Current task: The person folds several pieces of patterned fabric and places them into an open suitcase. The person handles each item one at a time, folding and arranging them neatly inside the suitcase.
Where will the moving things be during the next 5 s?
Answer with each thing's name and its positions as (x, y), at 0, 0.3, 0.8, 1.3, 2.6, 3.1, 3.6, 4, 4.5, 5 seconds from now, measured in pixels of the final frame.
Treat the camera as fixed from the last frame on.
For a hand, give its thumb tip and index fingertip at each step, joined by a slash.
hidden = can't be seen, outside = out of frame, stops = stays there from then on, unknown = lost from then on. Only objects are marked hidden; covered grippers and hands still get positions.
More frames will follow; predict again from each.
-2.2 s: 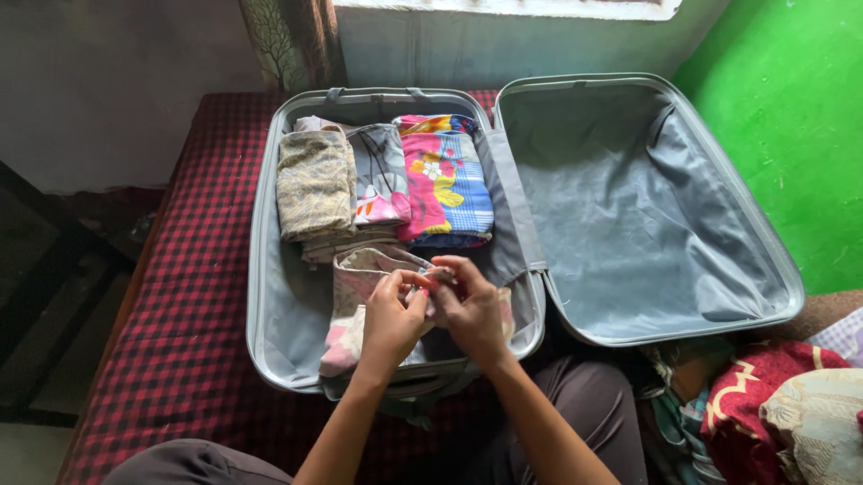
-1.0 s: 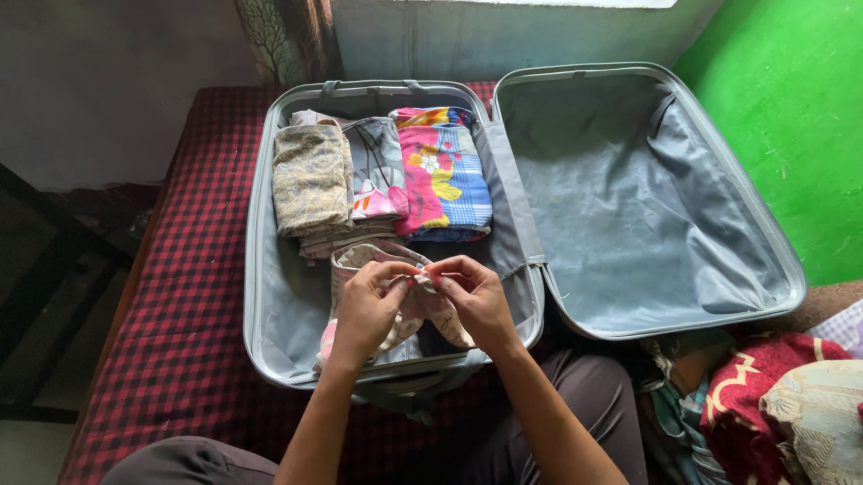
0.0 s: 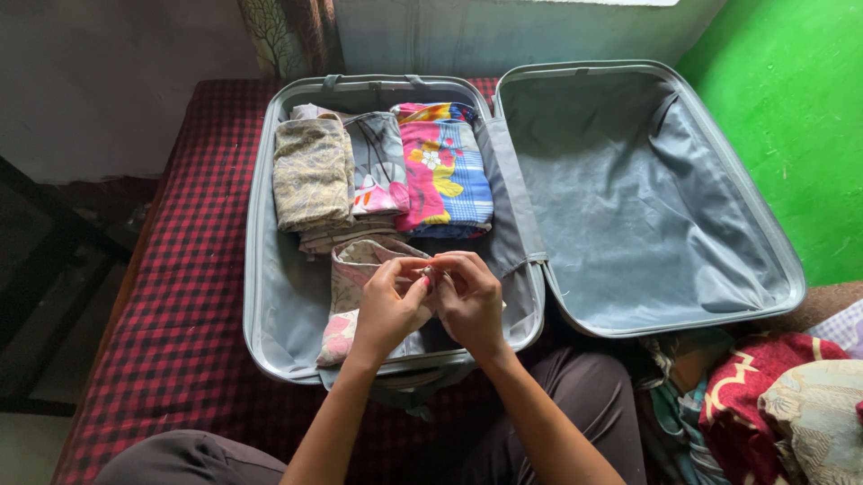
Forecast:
beige and pink floral cloth: (384, 286) (381, 284) (362, 283) (406, 298) (425, 263) (431, 259) (408, 276) (416, 295) (400, 284) (405, 268)
left hand: (422, 280)/(426, 265) (427, 278)/(421, 270) (425, 281)/(420, 270) (391, 282)/(403, 263) (294, 257)/(299, 254) (319, 280)/(319, 248) (294, 289)/(293, 279) (442, 307)/(428, 248) (385, 275)/(398, 242) (383, 263)/(375, 206)
right hand: (435, 273)/(430, 264) (431, 277)/(431, 261) (427, 279)/(425, 261) (439, 283)/(430, 272) (541, 241)/(542, 217) (545, 240)/(543, 224) (503, 248)/(502, 235) (454, 279)/(453, 260) (450, 289)/(450, 235) (470, 282)/(478, 222)

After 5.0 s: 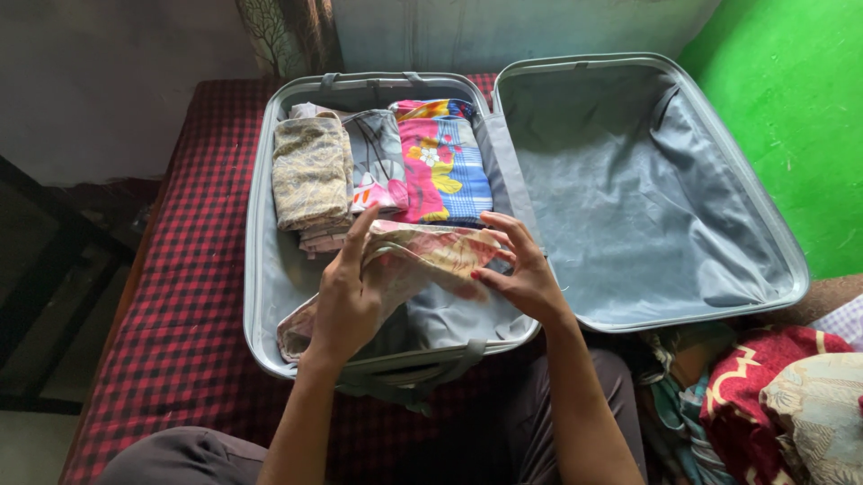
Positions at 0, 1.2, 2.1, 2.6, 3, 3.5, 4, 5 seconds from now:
beige and pink floral cloth: (405, 264) (374, 274) (390, 269) (436, 277) stops
left hand: (382, 259)/(373, 202) (337, 254)/(344, 218) (351, 245)/(321, 199) (379, 263)/(380, 243) (369, 259)/(371, 240) (366, 244)/(369, 227) (361, 242)/(359, 221) (351, 244)/(358, 214)
right hand: (470, 278)/(478, 218) (437, 285)/(428, 289) (486, 248)/(479, 235) (543, 245)/(568, 222) (495, 303)/(494, 225) (507, 245)/(496, 226) (504, 254)/(503, 242) (536, 240)/(535, 235)

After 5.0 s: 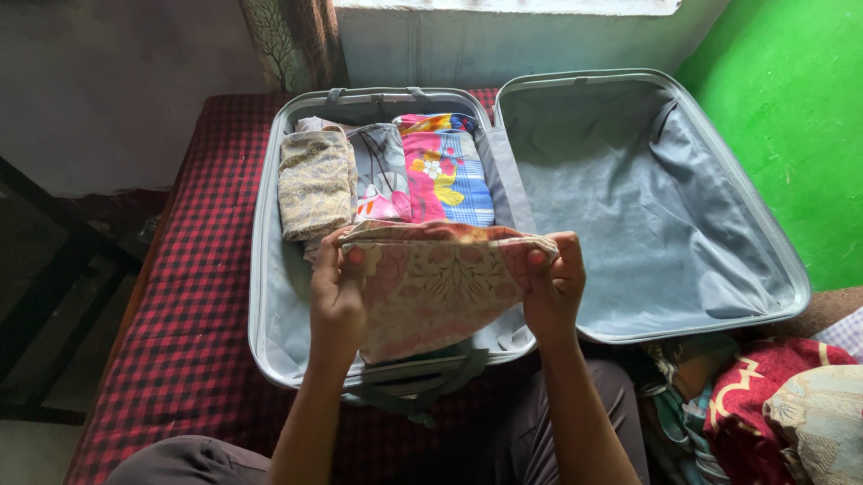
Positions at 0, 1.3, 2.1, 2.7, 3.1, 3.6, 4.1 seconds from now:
beige and pink floral cloth: (438, 286) (432, 292) (425, 301) (432, 284) (438, 284) (442, 287) (437, 294)
left hand: (355, 253)/(363, 224) (366, 289)/(369, 245) (369, 279)/(369, 245) (383, 301)/(384, 253) (371, 286)/(372, 262) (382, 261)/(372, 236) (384, 258)/(377, 246)
right hand: (537, 251)/(536, 247) (500, 267)/(500, 223) (491, 287)/(482, 265) (506, 267)/(502, 256) (511, 252)/(509, 245) (522, 237)/(520, 218) (515, 239)/(502, 228)

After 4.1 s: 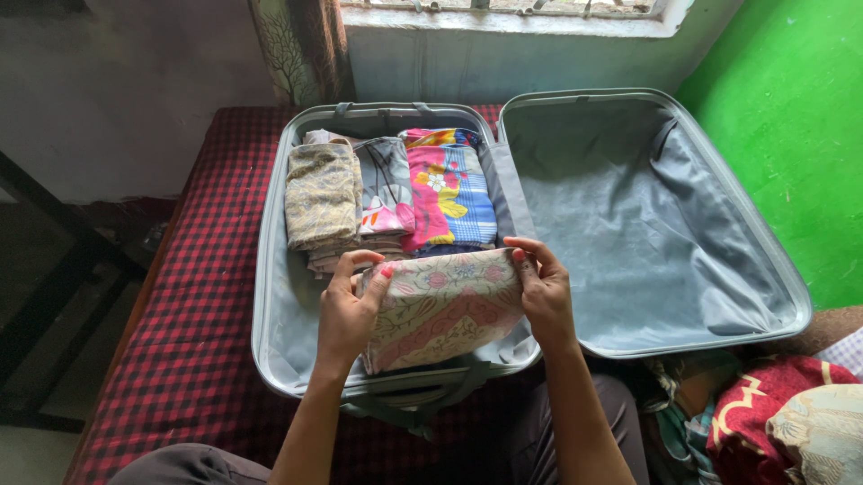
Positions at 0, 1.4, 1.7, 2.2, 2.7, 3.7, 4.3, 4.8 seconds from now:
beige and pink floral cloth: (440, 306) (429, 305) (427, 305) (429, 308) (426, 308) (418, 305) stops
left hand: (388, 270)/(381, 257) (383, 309)/(378, 267) (383, 308)/(379, 269) (385, 308)/(380, 276) (381, 301)/(375, 280) (366, 264)/(369, 267) (352, 260)/(343, 261) (349, 275)/(364, 269)
right hand: (516, 252)/(504, 241) (488, 296)/(486, 256) (503, 296)/(484, 260) (503, 287)/(486, 260) (503, 278)/(491, 260) (477, 296)/(491, 234) (491, 267)/(491, 235) (494, 271)/(479, 255)

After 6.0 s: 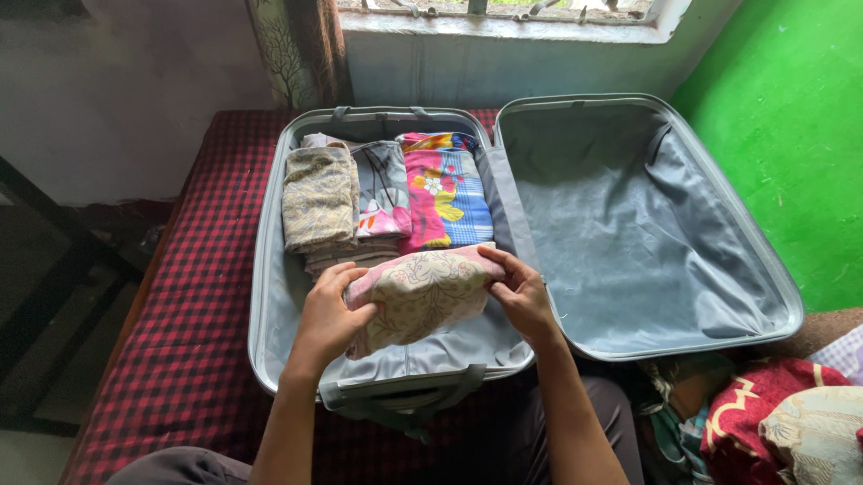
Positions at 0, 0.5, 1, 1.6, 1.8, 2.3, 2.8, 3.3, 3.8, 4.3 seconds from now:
beige and pink floral cloth: (421, 292) (422, 293) (421, 288) (418, 284) (414, 289) (421, 304) (414, 305) (420, 291) (390, 290) (424, 305)
left hand: (375, 308)/(366, 271) (375, 299)/(366, 270) (369, 296)/(366, 266) (373, 298)/(365, 267) (372, 299)/(365, 268) (358, 272)/(357, 261) (328, 266)/(357, 268) (331, 288)/(378, 276) (356, 270)/(373, 256) (419, 291)/(411, 267)
right hand: (489, 284)/(481, 249) (491, 271)/(481, 253) (490, 272)/(482, 253) (469, 288)/(477, 243) (478, 280)/(475, 261) (493, 270)/(481, 262) (472, 292)/(463, 279) (463, 287)/(453, 274) (466, 285)/(433, 289) (452, 299)/(429, 286)

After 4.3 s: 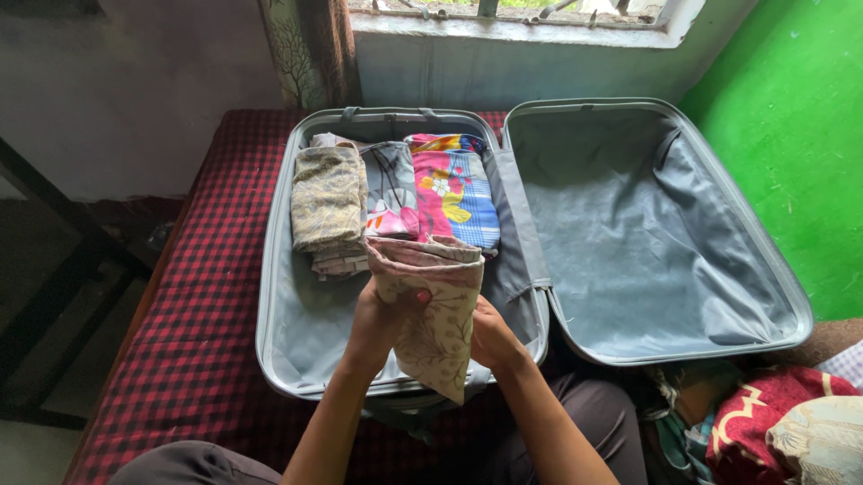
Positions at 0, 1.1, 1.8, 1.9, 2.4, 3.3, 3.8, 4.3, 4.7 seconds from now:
beige and pink floral cloth: (429, 307) (456, 327) (374, 300) (371, 295) (376, 296) (381, 293) (372, 255) (388, 184) (392, 194)
left hand: (423, 293)/(416, 270) (432, 303)/(435, 259) (323, 256)/(326, 250) (323, 250)/(315, 250) (289, 256)/(306, 250) (341, 273)/(367, 268) (331, 220)/(354, 214) (364, 140)/(377, 151) (375, 156)/(364, 130)
right hand: (457, 302)/(433, 289) (460, 296)/(439, 273) (397, 352)/(396, 292) (393, 350)/(388, 304) (426, 324)/(415, 295) (419, 331)/(413, 295) (448, 297)/(448, 279) (450, 300)/(449, 286) (446, 303)/(443, 293)

